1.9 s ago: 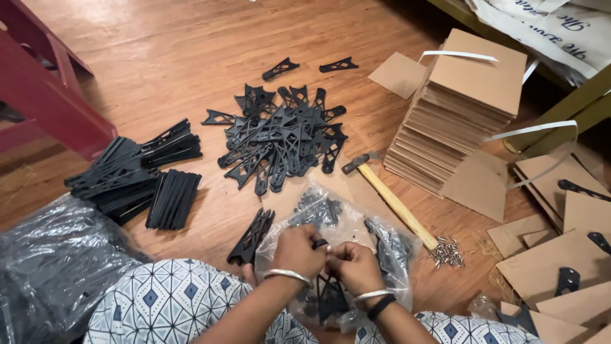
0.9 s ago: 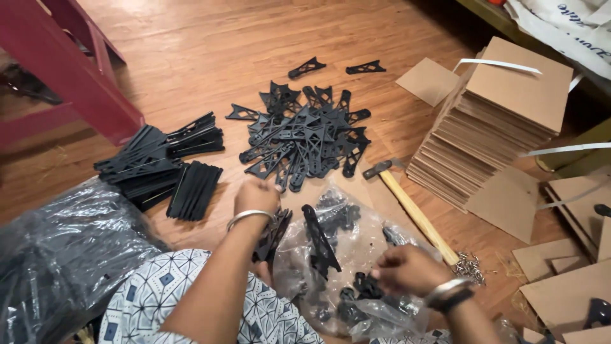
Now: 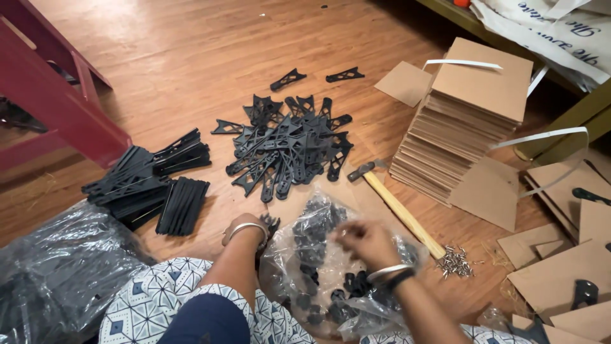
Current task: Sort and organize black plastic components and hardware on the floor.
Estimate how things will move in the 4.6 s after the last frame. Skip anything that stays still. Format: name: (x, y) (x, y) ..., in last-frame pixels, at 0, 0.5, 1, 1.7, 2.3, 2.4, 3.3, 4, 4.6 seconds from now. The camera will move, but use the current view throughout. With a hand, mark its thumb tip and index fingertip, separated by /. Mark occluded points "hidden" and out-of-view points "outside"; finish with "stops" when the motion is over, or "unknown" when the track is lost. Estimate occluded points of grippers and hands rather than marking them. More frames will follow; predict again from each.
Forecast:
black plastic lattice bracket: (264, 235) (280, 236) (294, 267) (322, 276) (324, 272) (323, 272) (299, 296) stops
small round black plastic clip: hidden hidden hidden (368, 247) (348, 235) (344, 232) (320, 264) stops
left hand: (264, 232)/(250, 226) (291, 216)/(279, 202) (310, 239)/(303, 232) (326, 249)/(327, 230) (326, 252)/(332, 240) (325, 251)/(330, 241) (320, 268)/(315, 272) (318, 269)/(311, 267) (314, 272)/(308, 273)
right hand: (336, 235)/(336, 234) (306, 279)/(305, 268) (326, 290)/(325, 284) (379, 250)/(374, 239) (356, 237)/(354, 226) (351, 237)/(349, 228) (325, 265)/(323, 258) (324, 262)/(321, 259) (324, 258)/(322, 257)

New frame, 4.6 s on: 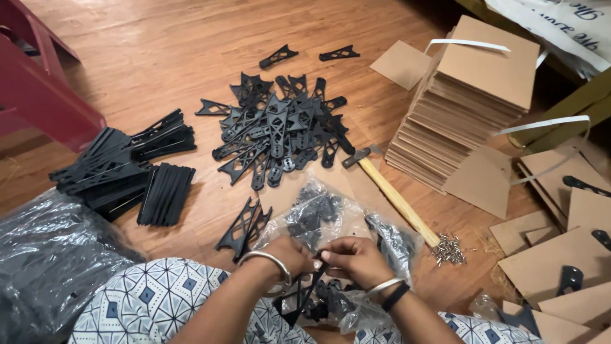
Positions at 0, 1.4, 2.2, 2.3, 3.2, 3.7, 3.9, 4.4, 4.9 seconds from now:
black plastic lattice bracket: (302, 290) (309, 279) (320, 284) (330, 278) hidden hidden hidden hidden hidden
black plastic lattice bracket: (256, 230) (256, 230) (256, 230) (256, 230) (263, 227) (266, 226) (264, 225) (268, 197) (318, 269)
small round black plastic clip: (320, 258) (320, 238) (320, 237) (320, 236) hidden hidden hidden hidden hidden
small round black plastic clip: hidden hidden hidden hidden hidden hidden hidden (340, 260) (360, 228)
left hand: (315, 267)/(309, 268) (315, 248)/(314, 232) (326, 242)/(320, 237) (318, 221)/(314, 231) (281, 213)/(269, 207) (266, 211)/(252, 208) (256, 208)/(246, 210) (281, 189)/(271, 184) (334, 254)/(333, 241)
right hand: (327, 253)/(323, 252) (327, 251)/(322, 252) (328, 252)/(326, 252) (326, 252)/(326, 250) (393, 281)/(389, 280) (339, 271)/(336, 263) (348, 288)/(350, 283) (344, 259)/(347, 251) (367, 233)/(364, 222)

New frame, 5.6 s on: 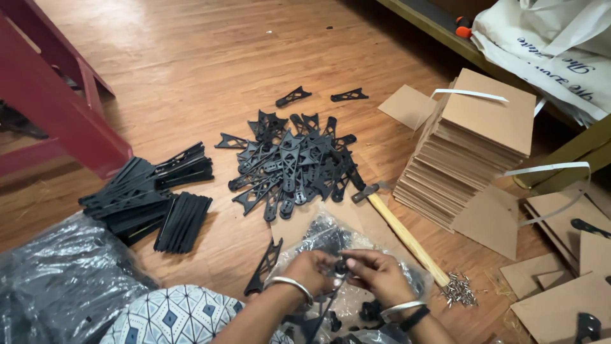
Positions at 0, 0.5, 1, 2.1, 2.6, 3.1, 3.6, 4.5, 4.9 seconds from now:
black plastic lattice bracket: (325, 301) (306, 314) (306, 319) (309, 314) (313, 290) (315, 297) hidden hidden hidden
black plastic lattice bracket: (264, 266) (264, 266) (264, 266) (264, 266) (264, 266) (264, 266) (264, 266) (319, 240) (342, 288)
small round black plastic clip: (342, 267) (326, 275) hidden hidden (323, 261) (330, 261) hidden hidden hidden
small round black plastic clip: hidden hidden hidden hidden hidden hidden hidden (381, 268) (384, 250)
left hand: (339, 282)/(336, 263) (322, 297)/(322, 284) (338, 287)/(330, 287) (326, 302)/(318, 295) (315, 268)/(312, 266) (322, 267)/(319, 265) (273, 217)/(262, 216) (319, 225)/(312, 224) (355, 262)/(355, 255)
right hand: (351, 263)/(343, 254) (337, 276)/(329, 270) (334, 281)/(326, 276) (326, 287)/(330, 287) (331, 272)/(328, 275) (330, 274)/(334, 279) (329, 197)/(331, 193) (379, 274)/(377, 268) (389, 260)/(380, 241)

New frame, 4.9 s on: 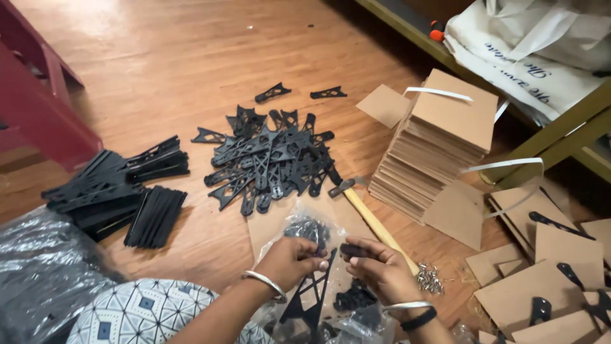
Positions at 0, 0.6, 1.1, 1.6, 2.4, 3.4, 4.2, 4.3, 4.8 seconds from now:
black plastic lattice bracket: (311, 290) (287, 314) (286, 315) (288, 314) (288, 317) (300, 296) hidden hidden hidden
small round black plastic clip: (352, 250) (307, 280) (309, 284) hidden hidden hidden hidden hidden hidden
clear plastic bag of small black parts: (329, 282) (329, 282) (329, 282) (329, 282) (329, 282) (329, 282) (329, 282) (321, 270) (339, 271)
left hand: (324, 263)/(324, 256) (298, 303)/(303, 286) (312, 284)/(303, 285) (308, 290)/(305, 287) (312, 295)/(298, 290) (307, 254)/(299, 258) (316, 274)/(312, 258) (311, 275)/(304, 259) (294, 245)/(273, 226)
right hand: (357, 260)/(349, 241) (314, 282)/(308, 274) (315, 281)/(310, 274) (315, 278)/(307, 274) (314, 283)/(317, 283) (316, 260)/(317, 267) (332, 240)/(336, 243) (357, 282)/(362, 272) (409, 291)/(416, 284)

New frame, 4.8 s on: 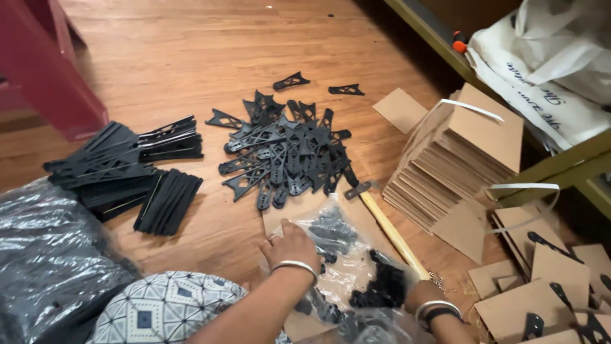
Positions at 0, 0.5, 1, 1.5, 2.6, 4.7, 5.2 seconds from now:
clear plastic bag of small black parts: (348, 277) (349, 269) (338, 269) (366, 271) (356, 268) (367, 279) (367, 279)
banded bundle of black plastic brackets: (168, 203) (168, 203) (168, 203) (168, 203) (168, 203) (217, 192) (394, 306)
left hand: (313, 249)/(291, 227) (328, 222)/(320, 227) (304, 266)/(274, 218) (334, 257)/(328, 198) (295, 256)/(282, 238) (227, 190)/(206, 188) (382, 330)/(357, 270)
right hand: (411, 303)/(418, 296) (394, 258)/(392, 261) (348, 315)/(350, 299) (347, 322)/(364, 311) (326, 293)/(327, 283) unknown

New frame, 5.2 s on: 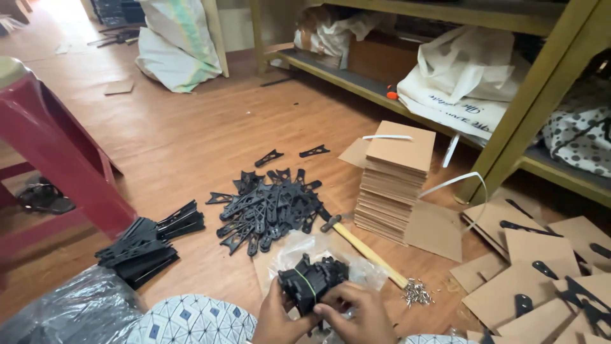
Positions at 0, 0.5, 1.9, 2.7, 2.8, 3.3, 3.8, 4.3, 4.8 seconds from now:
banded bundle of black plastic brackets: (307, 284) (309, 263) (278, 239) (269, 241) (271, 240) (270, 238) (275, 246) (280, 252) (276, 261)
green rubber band: (306, 283) (310, 256) (295, 238) (289, 245) (291, 247) (288, 246) (294, 245) (298, 253) (293, 254)
left hand: (318, 313)/(297, 274) (320, 286)/(280, 242) (269, 226)/(266, 221) (270, 240)/(255, 221) (276, 241)/(255, 221) (275, 240)/(252, 219) (274, 242)/(255, 227) (272, 247)/(267, 232) (275, 249)/(284, 240)
right hand: (323, 305)/(330, 299) (332, 279)/(332, 276) (318, 264)/(321, 265) (322, 265)/(325, 254) (321, 264)/(328, 247) (325, 254)/(330, 244) (325, 261)/(325, 253) (321, 274)/(318, 265) (322, 278)/(310, 271)

